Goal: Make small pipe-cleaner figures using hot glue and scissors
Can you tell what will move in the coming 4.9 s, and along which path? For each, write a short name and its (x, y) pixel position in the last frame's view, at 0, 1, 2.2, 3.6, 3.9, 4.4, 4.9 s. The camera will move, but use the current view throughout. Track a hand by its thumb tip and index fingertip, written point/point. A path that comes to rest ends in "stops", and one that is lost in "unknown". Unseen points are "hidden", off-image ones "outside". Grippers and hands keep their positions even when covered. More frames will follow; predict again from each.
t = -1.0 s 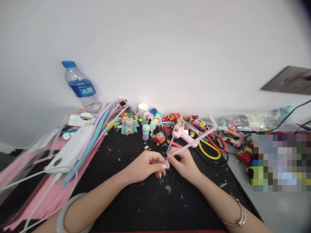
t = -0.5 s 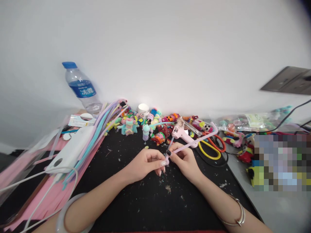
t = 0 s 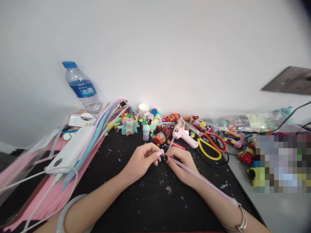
light purple pipe cleaner: (191, 172) (192, 165) (191, 170) (191, 171) (191, 170) (193, 167) (194, 167)
left hand: (162, 152)/(161, 158) (154, 144)/(155, 150) (162, 152)/(164, 153) (162, 151)/(161, 157) stops
right hand: (167, 158)/(166, 162) (172, 149)/(170, 152) (167, 155)/(164, 159) stops

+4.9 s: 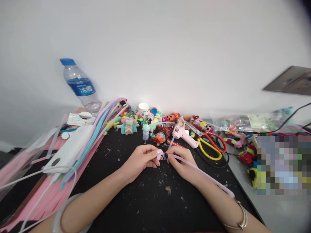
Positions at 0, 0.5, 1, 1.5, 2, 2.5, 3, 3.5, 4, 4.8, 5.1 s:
light purple pipe cleaner: (194, 168) (194, 168) (190, 174) (199, 166) (197, 171) (196, 170) (197, 173) (176, 145) (184, 142) (179, 142) (186, 141)
left hand: (162, 151)/(161, 158) (162, 153)/(164, 152) (162, 152)/(163, 156) (163, 153)/(165, 149) (163, 152)/(166, 153) (163, 153)/(167, 149) (163, 154)/(165, 157) (167, 170)/(168, 178) (169, 165)/(169, 166) (170, 167)/(167, 167) (169, 162)/(165, 162)
right hand: (167, 155)/(166, 160) (168, 153)/(167, 157) (166, 158)/(163, 161) (169, 153)/(169, 159) (168, 156)/(168, 162) (169, 154)/(170, 162) (167, 159)/(166, 163) (167, 161)/(173, 171) (169, 154)/(171, 165) (168, 154)/(169, 159) (168, 154)/(170, 159)

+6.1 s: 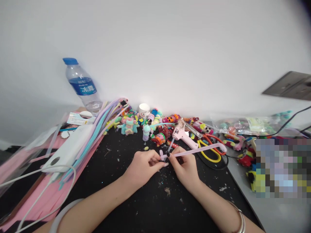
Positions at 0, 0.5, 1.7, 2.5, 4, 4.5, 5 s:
light purple pipe cleaner: (193, 151) (193, 156) (196, 157) (196, 159) (198, 170) (194, 156) (191, 155)
left hand: (165, 164)/(162, 163) (160, 160)/(158, 166) (165, 154)/(164, 165) (165, 164)/(162, 162) (166, 158)/(164, 166) (161, 151)/(162, 161) (164, 154)/(158, 164)
right hand: (170, 154)/(171, 162) (166, 158)/(168, 165) (168, 155)/(171, 163) (170, 155)/(175, 166) (168, 159)/(172, 170) (172, 153)/(175, 166) (168, 154)/(171, 166)

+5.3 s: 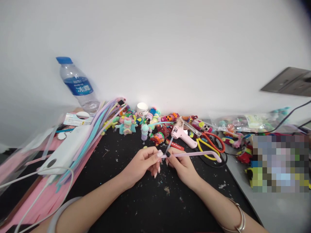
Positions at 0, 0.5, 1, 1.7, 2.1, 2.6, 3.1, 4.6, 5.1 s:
light purple pipe cleaner: (191, 154) (191, 156) (197, 161) (196, 165) (194, 164) (188, 150) (186, 154) (190, 154) (189, 155)
left hand: (163, 153)/(159, 163) (162, 151)/(159, 163) (164, 155)/(162, 160) (167, 158)/(163, 167) (165, 156)/(162, 167) (162, 152)/(162, 163) (163, 154)/(160, 164) (167, 160)/(164, 164) (165, 156)/(161, 167)

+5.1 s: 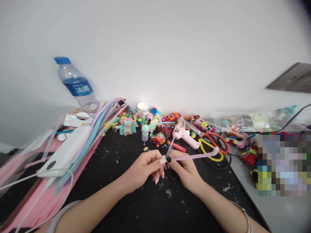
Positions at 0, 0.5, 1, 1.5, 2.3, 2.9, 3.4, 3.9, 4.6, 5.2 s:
light purple pipe cleaner: (191, 157) (190, 154) (190, 162) (192, 162) (190, 166) (188, 165) (189, 163) (187, 166) (188, 165) (184, 163)
left hand: (166, 158)/(162, 169) (164, 156)/(164, 165) (166, 159)/(163, 168) (167, 159)/(164, 161) (168, 165)/(164, 170) (165, 156)/(163, 166) (167, 162)/(165, 159) (164, 161)/(162, 166) (169, 163)/(164, 166) (166, 158)/(163, 166)
right hand: (168, 158)/(169, 169) (171, 155)/(174, 166) (169, 157)/(175, 168) (170, 154)/(176, 168) (169, 157)/(176, 170) (169, 158)/(174, 171) (171, 154)/(176, 168) (168, 156)/(175, 169) (169, 156)/(174, 169) (168, 157)/(172, 169)

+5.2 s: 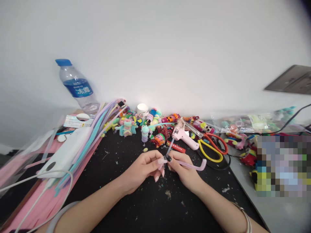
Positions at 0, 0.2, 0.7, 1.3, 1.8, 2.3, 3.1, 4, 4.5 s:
left hand: (165, 159)/(163, 167) (165, 159)/(163, 166) (163, 162)/(163, 162) (165, 160)/(164, 163) (164, 155)/(166, 158) (166, 161)/(163, 167) (163, 163)/(162, 162) (166, 162)/(167, 162) (164, 158)/(164, 163)

